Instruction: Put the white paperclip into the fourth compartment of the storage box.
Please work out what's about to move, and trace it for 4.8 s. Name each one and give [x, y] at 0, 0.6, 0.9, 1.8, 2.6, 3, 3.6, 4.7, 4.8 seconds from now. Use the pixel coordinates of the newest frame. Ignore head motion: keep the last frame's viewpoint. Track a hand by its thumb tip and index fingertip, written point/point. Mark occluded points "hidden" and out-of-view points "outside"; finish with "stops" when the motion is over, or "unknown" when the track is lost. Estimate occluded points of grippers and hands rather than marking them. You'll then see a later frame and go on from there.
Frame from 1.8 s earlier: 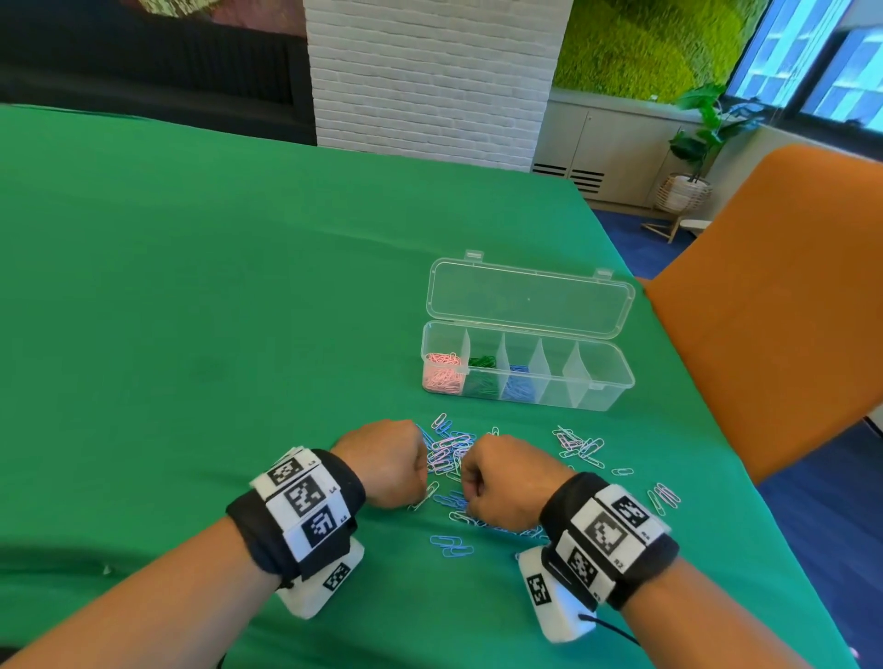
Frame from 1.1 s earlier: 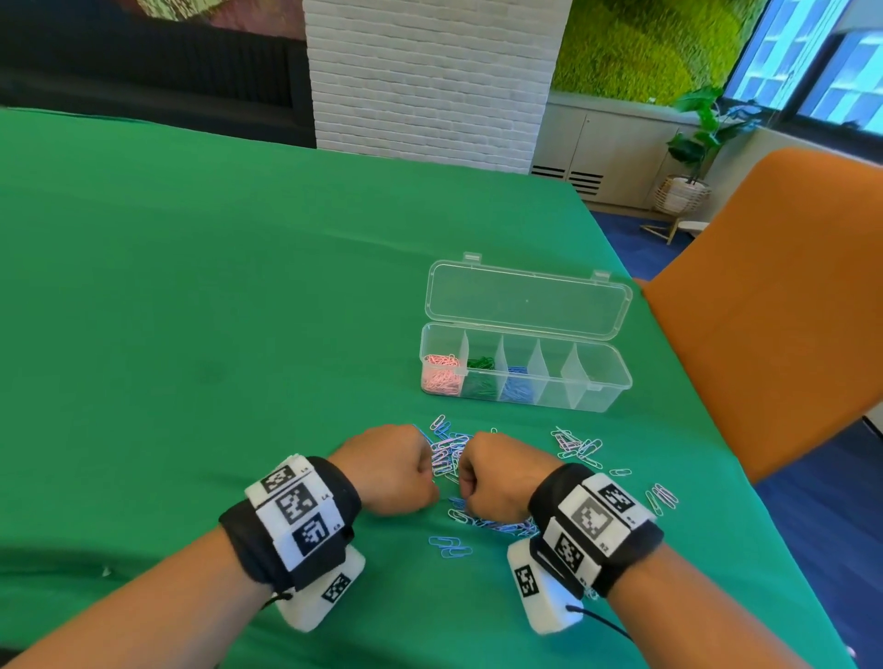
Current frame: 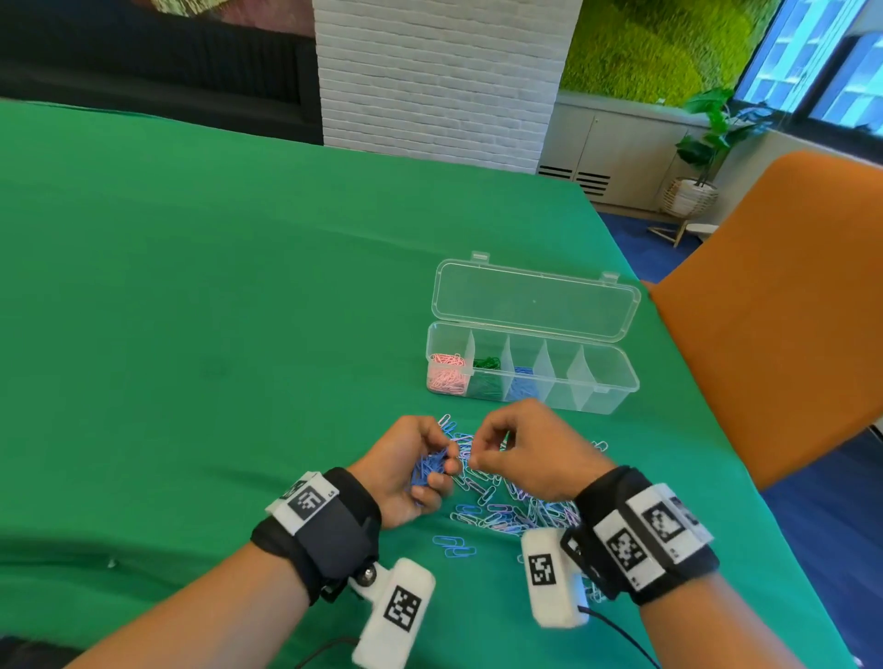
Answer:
bunch of blue paperclips: [429, 468] hidden hidden [453, 467] [486, 497] [502, 417] [521, 325] hidden hidden
left hand: [446, 449]/[452, 453] [465, 561]/[437, 536] [457, 556]/[441, 554] [462, 460]/[460, 455] [500, 459]/[522, 470] [527, 300]/[519, 328] [513, 269]/[546, 306] [420, 432]/[414, 433] [415, 432]/[413, 433]
right hand: [469, 457]/[475, 462] [511, 469]/[504, 467] [521, 513]/[503, 519] [509, 502]/[521, 496] [484, 458]/[494, 459] [590, 367]/[593, 399] [602, 369]/[607, 397] [497, 421]/[503, 436] [478, 420]/[482, 433]

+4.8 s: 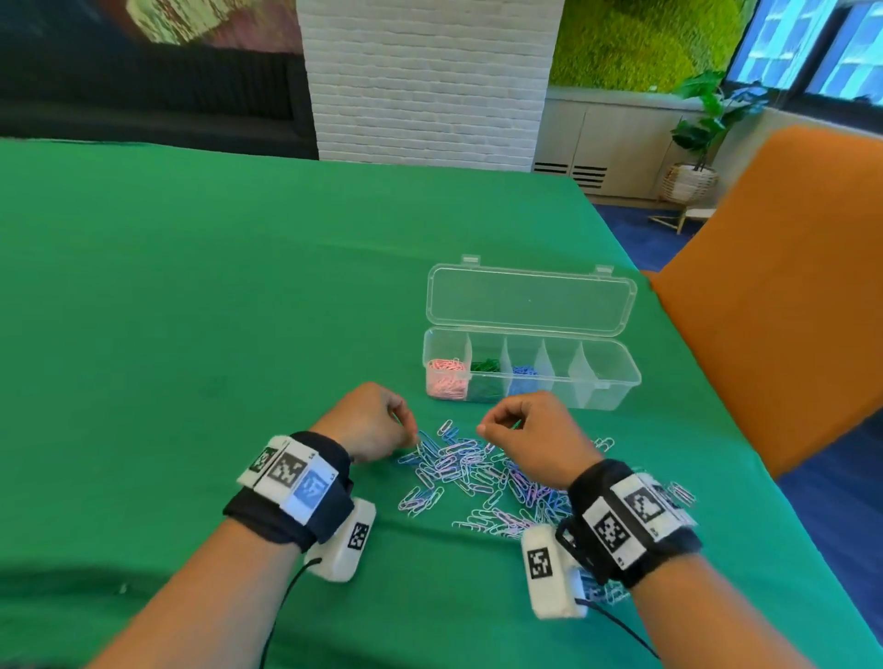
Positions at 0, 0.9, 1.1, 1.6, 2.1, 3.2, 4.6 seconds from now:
left hand: [417, 440]/[415, 441] [422, 439]/[431, 447] [417, 437]/[425, 426] [433, 433]/[430, 433] [430, 445]/[429, 452] [444, 393]/[432, 414] [457, 429]/[451, 440]
right hand: [478, 424]/[483, 437] [468, 438]/[475, 433] [460, 437]/[458, 433] [451, 448]/[455, 443] [487, 450]/[490, 446] [463, 456]/[491, 444] [503, 476]/[504, 482]

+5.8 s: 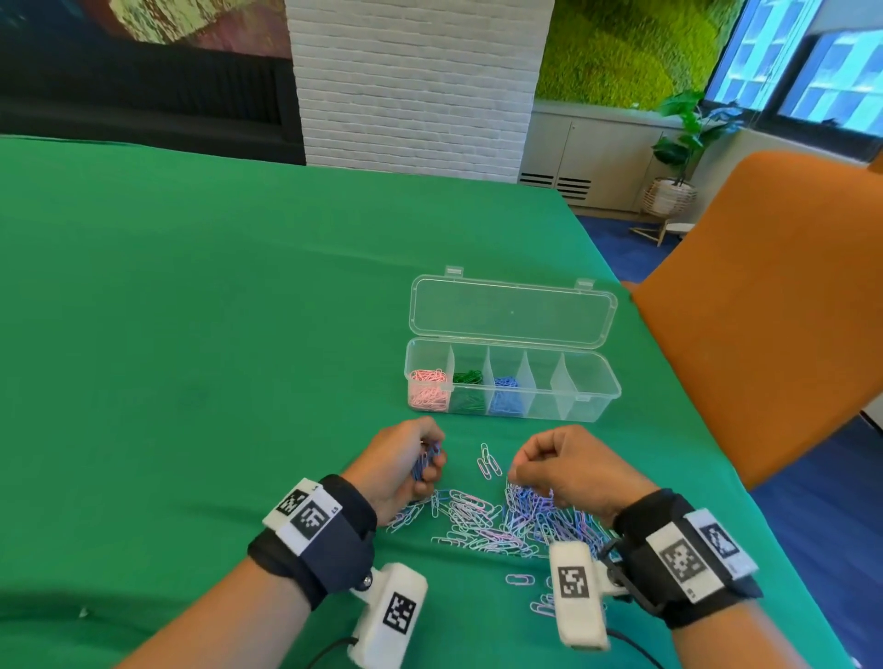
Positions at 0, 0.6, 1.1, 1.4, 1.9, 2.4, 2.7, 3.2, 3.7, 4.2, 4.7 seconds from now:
bunch of blue paperclips: [424, 461] [361, 453] [382, 447] [386, 448] hidden hidden hidden [378, 441] hidden hidden hidden
left hand: [443, 438]/[436, 444] [393, 402]/[380, 430] [397, 434]/[421, 415] [395, 419]/[411, 417] [386, 475]/[386, 475] [394, 482]/[399, 470] [422, 478]/[421, 472] [393, 428]/[390, 427] [420, 489]/[413, 492] [398, 484]/[395, 497] [408, 468]/[410, 490]
right hand: [507, 478]/[516, 480] [422, 464]/[431, 468] [391, 446]/[398, 453] [416, 433]/[420, 444] [428, 478]/[422, 484] [473, 492]/[465, 495] [445, 469]/[449, 477] [441, 463]/[444, 464] [436, 475]/[445, 478] [465, 493]/[464, 497] [448, 499]/[448, 504]

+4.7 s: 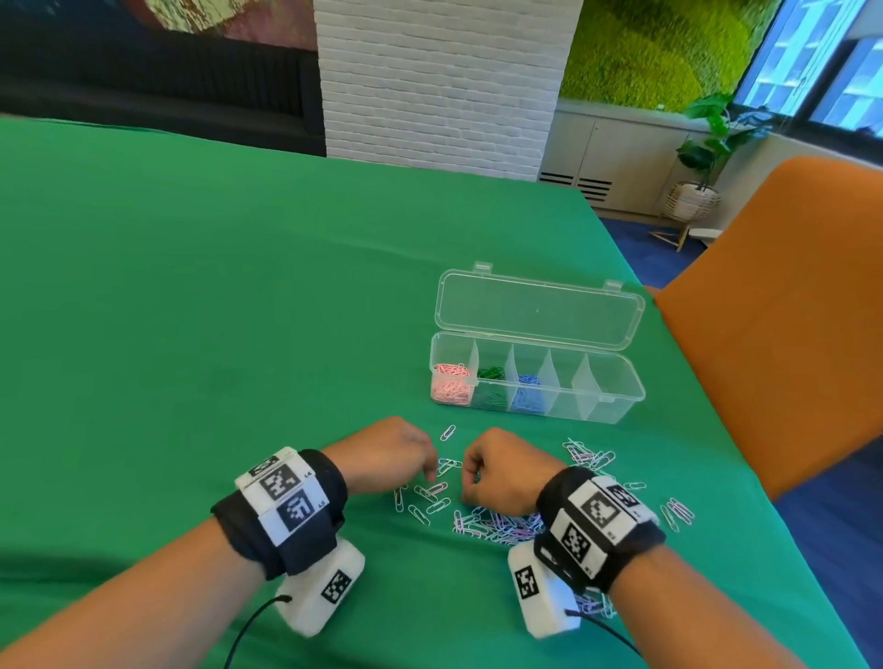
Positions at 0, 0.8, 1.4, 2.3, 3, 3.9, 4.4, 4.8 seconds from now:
bunch of blue paperclips: hidden [486, 479] [536, 344] hidden hidden hidden hidden hidden
left hand: [431, 459]/[434, 480] [493, 427]/[527, 441] [540, 318]/[545, 330] [528, 297]/[546, 316] [547, 477]/[545, 482] [526, 471]/[531, 473] [514, 453]/[519, 455] [519, 457]/[523, 461]
right hand: [469, 491]/[469, 496] [462, 380]/[467, 414] [699, 333]/[664, 357] [677, 345]/[653, 369] [547, 473]/[559, 479] [540, 444]/[548, 455] [535, 449]/[542, 462] [529, 446]/[536, 460]

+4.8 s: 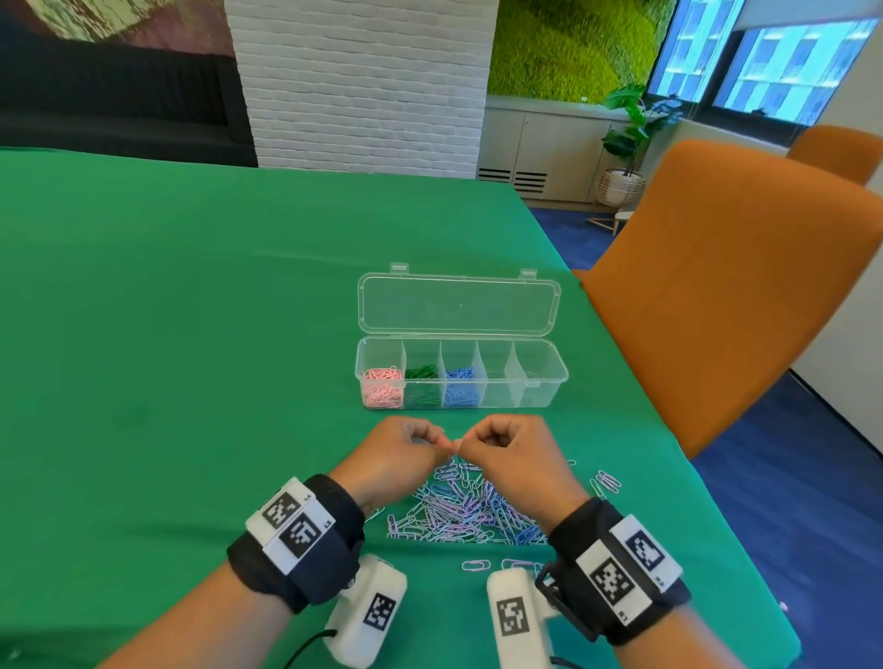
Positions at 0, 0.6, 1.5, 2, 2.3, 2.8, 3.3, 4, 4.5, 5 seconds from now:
bunch of blue paperclips: hidden hidden hidden [413, 461] [435, 481] hidden hidden hidden hidden hidden
left hand: [448, 453]/[452, 456] [455, 459]/[444, 469] [434, 456]/[424, 459] [425, 450]/[416, 453] [446, 456]/[455, 466] [506, 486]/[495, 489] [469, 515]/[469, 493] [525, 520]/[490, 502] [496, 510]/[485, 494] [488, 502]/[476, 512]
right hand: [454, 441]/[461, 454] [452, 488]/[453, 492] [459, 507]/[471, 509] [468, 462]/[472, 455] [448, 450]/[449, 446] [501, 509]/[501, 503] [535, 510]/[525, 491] [507, 474]/[525, 483] [493, 482]/[538, 485] [508, 482]/[519, 489]

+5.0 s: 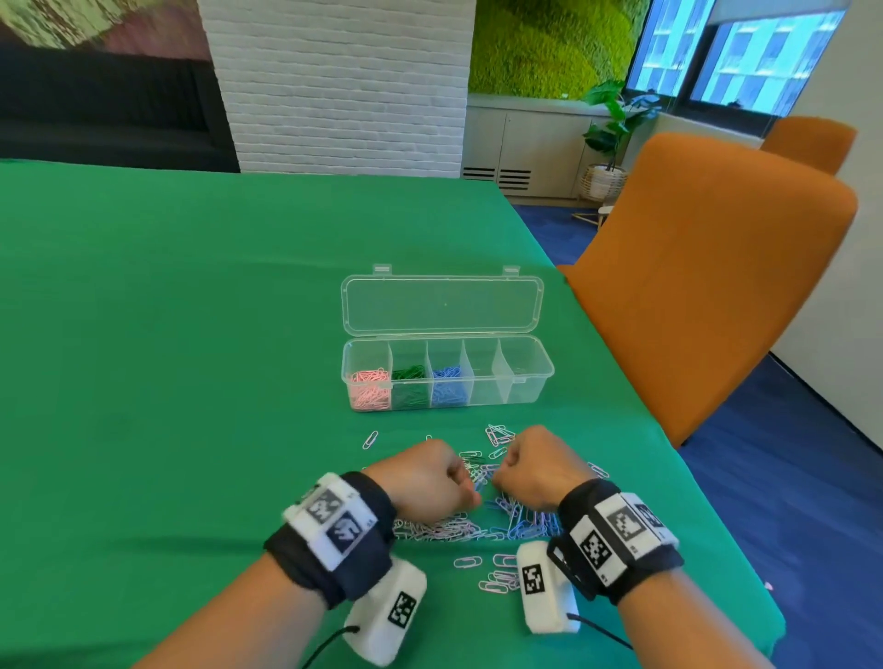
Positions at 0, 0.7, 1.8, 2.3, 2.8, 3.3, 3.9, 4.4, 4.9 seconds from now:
bunch of blue paperclips: hidden [422, 469] hidden [448, 455] hidden hidden hidden hidden hidden
left hand: [478, 499]/[466, 509] [449, 440]/[445, 448] [496, 505]/[492, 495] [458, 447]/[457, 453] [456, 446]/[452, 469] [436, 452]/[456, 471] [450, 500]/[455, 497] [435, 509]/[442, 503] [430, 481]/[435, 493]
right hand: [498, 478]/[509, 485] [466, 436]/[468, 444] [519, 472]/[522, 475] [470, 447]/[469, 447] [460, 489]/[463, 493] [459, 495]/[452, 492] [480, 496]/[485, 488] [485, 489]/[500, 490] [467, 467]/[467, 473]

